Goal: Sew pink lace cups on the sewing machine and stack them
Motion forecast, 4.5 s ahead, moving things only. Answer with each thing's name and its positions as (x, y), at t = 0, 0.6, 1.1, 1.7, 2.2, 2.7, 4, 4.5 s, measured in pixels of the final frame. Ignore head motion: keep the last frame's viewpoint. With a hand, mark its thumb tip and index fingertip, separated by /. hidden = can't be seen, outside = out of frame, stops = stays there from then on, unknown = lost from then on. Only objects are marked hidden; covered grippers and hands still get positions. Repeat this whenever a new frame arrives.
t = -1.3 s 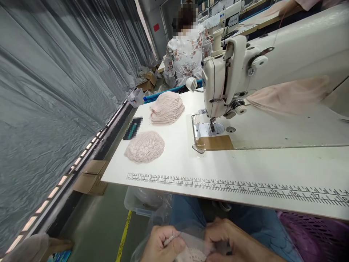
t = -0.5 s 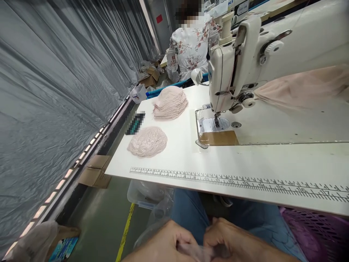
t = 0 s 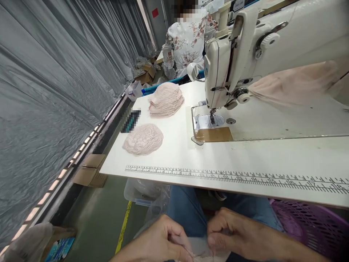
pink lace and mesh cup pieces: (201, 252) (198, 252) (198, 253) (198, 253) (195, 253) (195, 252) (194, 253) (184, 236)
left hand: outside/(192, 258) outside/(180, 259) outside outside/(179, 259) outside (183, 258)/(181, 247) outside/(173, 255) (157, 243)/(158, 235)
right hand: (205, 246)/(212, 259) outside/(213, 260) outside outside outside outside/(215, 260) outside/(204, 237) (217, 260)/(198, 227)

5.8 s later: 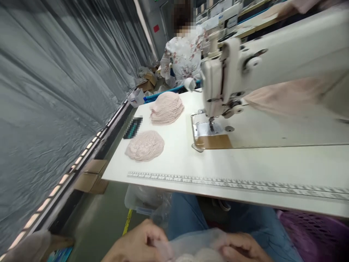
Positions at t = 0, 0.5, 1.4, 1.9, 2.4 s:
pink lace and mesh cup pieces: (194, 249) (191, 260) (193, 211) (218, 167) (227, 166)
left hand: outside/(170, 261) outside/(186, 257) (194, 197)/(193, 188) (224, 163)/(235, 128) (219, 181)/(214, 185)

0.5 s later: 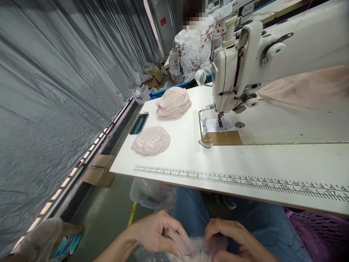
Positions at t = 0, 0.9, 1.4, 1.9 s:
pink lace and mesh cup pieces: (196, 251) (201, 203) (229, 161) (236, 162)
left hand: (186, 257)/(191, 248) (204, 189)/(201, 182) (240, 153)/(249, 121) (227, 177)/(222, 181)

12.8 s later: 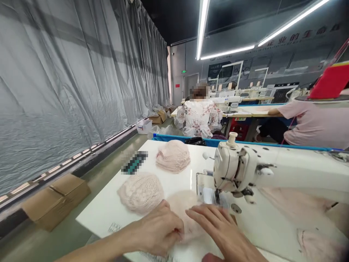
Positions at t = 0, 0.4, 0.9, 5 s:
pink lace and mesh cup pieces: (188, 222) outside outside outside
left hand: (173, 234)/(177, 240) outside unknown

